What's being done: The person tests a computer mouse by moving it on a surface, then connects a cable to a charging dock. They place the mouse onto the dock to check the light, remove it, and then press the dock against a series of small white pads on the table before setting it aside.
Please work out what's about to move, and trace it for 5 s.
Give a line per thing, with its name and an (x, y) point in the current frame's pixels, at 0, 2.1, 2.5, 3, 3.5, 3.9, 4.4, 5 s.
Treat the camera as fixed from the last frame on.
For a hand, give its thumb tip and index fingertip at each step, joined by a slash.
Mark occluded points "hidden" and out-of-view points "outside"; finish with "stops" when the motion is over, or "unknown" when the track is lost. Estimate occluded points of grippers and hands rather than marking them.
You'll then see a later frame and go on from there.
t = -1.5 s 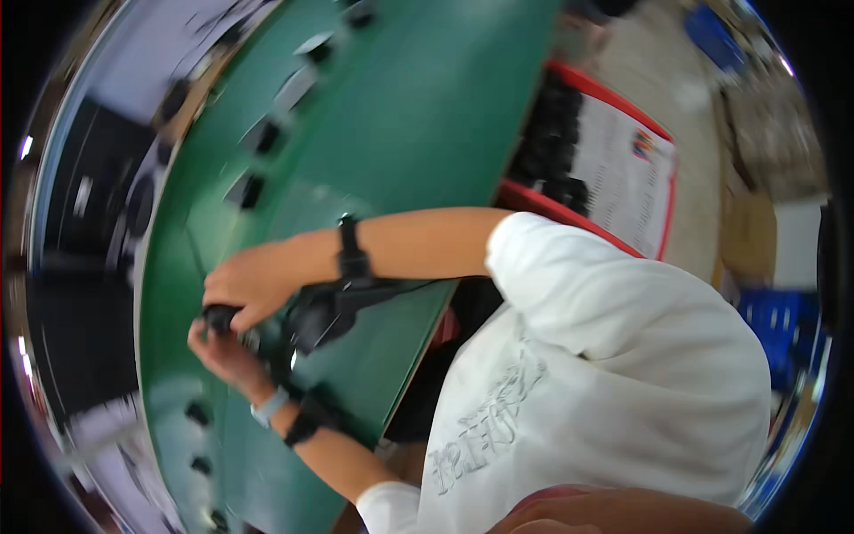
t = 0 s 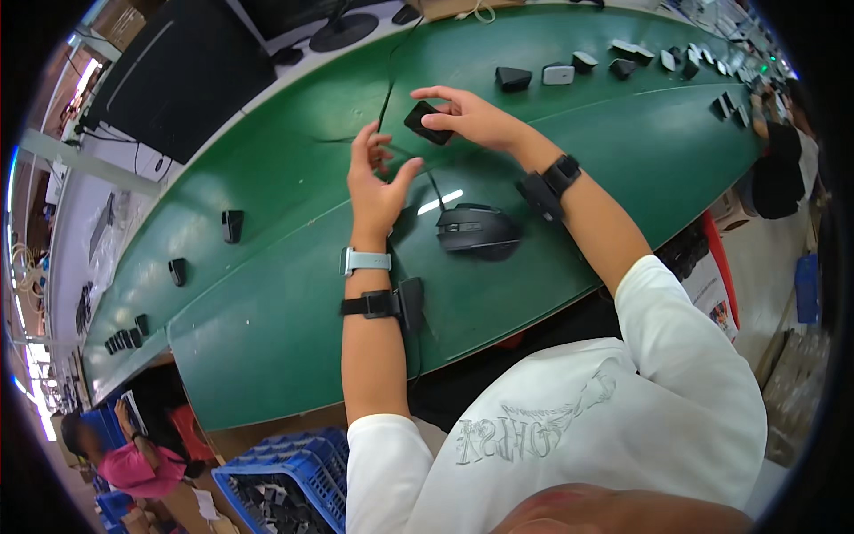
black computer mouse: (478, 231) (478, 231) (478, 231) (454, 216) (435, 130) (424, 131) (418, 147) (431, 226)
thin black charging cable: (350, 139) (385, 95) (367, 98) (340, 133) (321, 135) (317, 177) (296, 174) (310, 114)
black charging dock with white base: (430, 121) (401, 165) (385, 149) (365, 153) (403, 149) (408, 163) (385, 160) (361, 157)
left hand: (409, 154)/(381, 132) (408, 180)/(402, 152) (394, 159)/(375, 145) (344, 152)/(354, 139) (399, 160)/(381, 138) (422, 181)/(393, 151) (423, 185)/(395, 158) (344, 154)/(338, 148)
right hand: (428, 122)/(420, 106) (425, 148)/(428, 139) (426, 173)/(424, 131) (470, 234)/(419, 199) (444, 123)/(424, 104) (423, 156)/(426, 109) (412, 185)/(423, 118) (453, 234)/(416, 212)

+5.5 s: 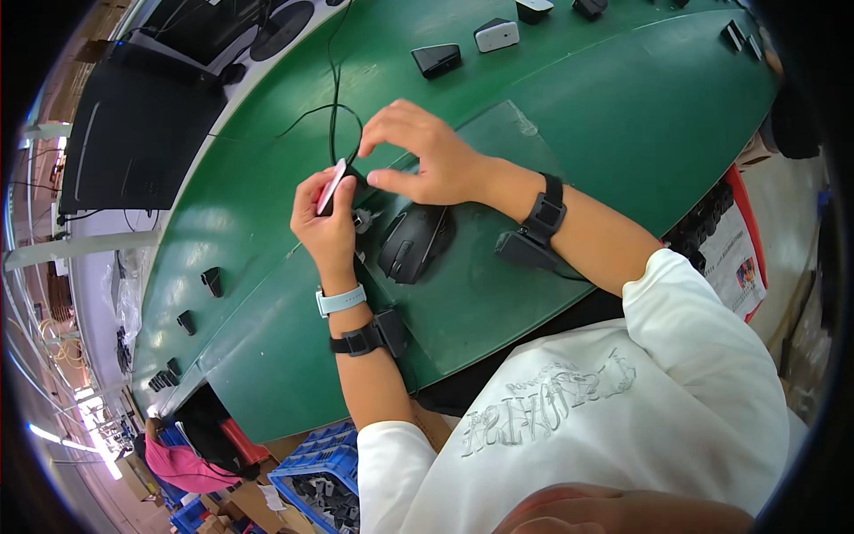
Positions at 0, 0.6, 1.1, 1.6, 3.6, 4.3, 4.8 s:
thin black charging cable: (327, 107) (321, 135) (312, 131) (303, 127) (303, 127) (303, 131) (323, 121)
black charging dock with white base: (342, 187) (350, 188) (349, 189) (348, 169) hidden hidden hidden
black charging dock with white base: (436, 60) (436, 60) (436, 60) (436, 60) (360, 150) (333, 168) (338, 166)
left hand: (342, 179)/(329, 175) (374, 183)/(353, 176) (370, 189)/(348, 177) (327, 176)/(334, 177) (381, 170)/(328, 145) (355, 189)/(308, 153) (361, 175)/(326, 149)
right hand: (379, 188)/(369, 163) (381, 176)/(376, 165) (381, 184)/(375, 166) (354, 203)/(342, 151) (355, 131)/(341, 127) (389, 145)/(377, 136) (377, 134)/(374, 129)

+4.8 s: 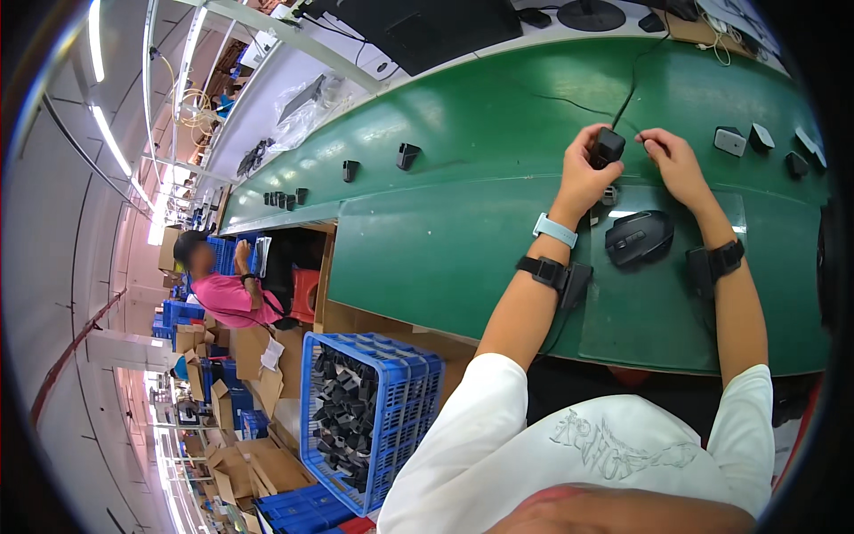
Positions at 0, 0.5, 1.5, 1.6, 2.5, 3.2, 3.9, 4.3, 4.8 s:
black computer mouse: (639, 239) (639, 239) (639, 239) (634, 239) (642, 139) (625, 158) (636, 162) (636, 247) (637, 252)
thin black charging cable: (587, 108) (606, 89) (545, 88) (539, 88) (546, 102) (490, 137) (556, 98) (605, 81) (613, 92)
black charging dock with white base: (606, 147) (610, 161) (572, 135) (574, 137) (617, 152) (608, 147) (598, 143) (599, 140) (612, 147)
left hand: (622, 166)/(608, 128) (617, 178)/(621, 141) (599, 137)/(573, 121) (573, 123)/(567, 115) (623, 168)/(607, 130) (610, 179)/(608, 153) (606, 149)/(603, 124) (605, 136)/(600, 129) (619, 145)/(611, 140)
right hand: (645, 148)/(643, 143) (637, 150)/(634, 140) (657, 245)/(628, 185) (662, 266)/(623, 211) (647, 152)/(643, 114) (622, 186)/(633, 129) (646, 201)/(638, 147) (658, 270)/(625, 226) (644, 172)/(638, 138)

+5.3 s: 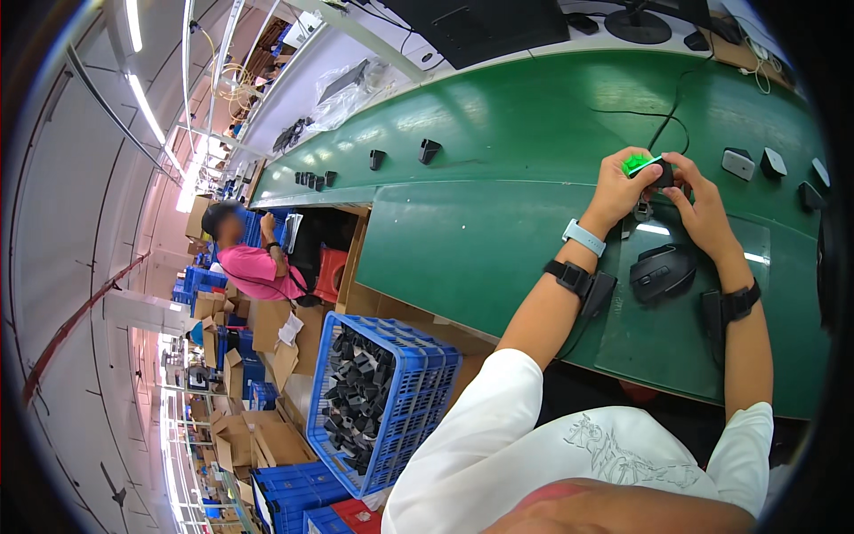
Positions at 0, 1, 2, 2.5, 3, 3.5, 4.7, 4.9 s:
thin black charging cable: (664, 116) (660, 118) (662, 151) (644, 140) (646, 166) (660, 154) (660, 124) (651, 130)
black charging dock with white base: (653, 171) (645, 173) (641, 178) (630, 176) (540, 132) (526, 140) stops
black charging dock with white base: (738, 163) (738, 163) (738, 163) (738, 163) (738, 163) (738, 163) (654, 177) (649, 178)
left hand: (659, 167)/(655, 163) (650, 169)/(645, 161) (648, 195)/(646, 173) (640, 195)/(639, 169) (548, 126)/(541, 128) (695, 140)/(692, 116) (632, 155)/(636, 164) (641, 157)/(640, 165)
right hand: (672, 192)/(667, 154) (670, 193)/(672, 154) (664, 191)/(665, 189) (655, 185)/(653, 180) (649, 177)/(649, 174) (653, 199)/(647, 193) (665, 184)/(669, 176) (672, 180)/(675, 172)

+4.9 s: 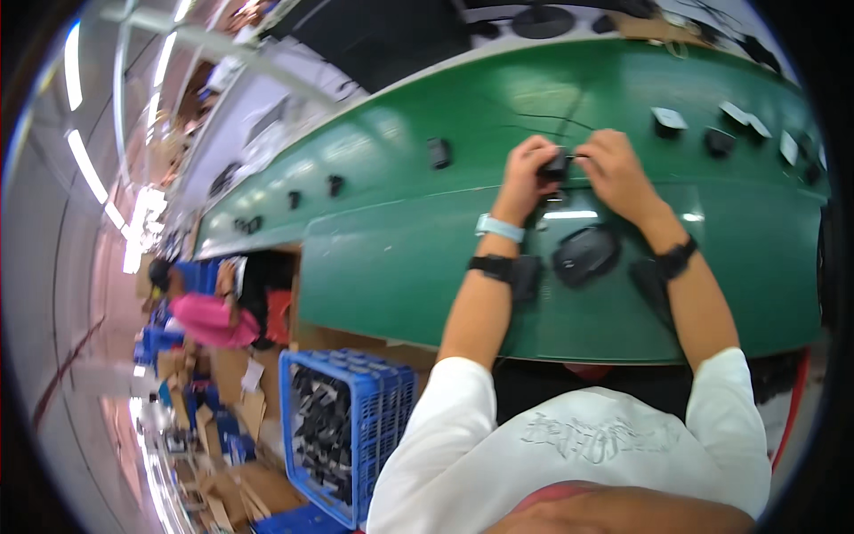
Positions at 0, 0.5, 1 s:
left hand: (548, 147)/(549, 154) (558, 148)/(555, 157) (567, 148)/(566, 161)

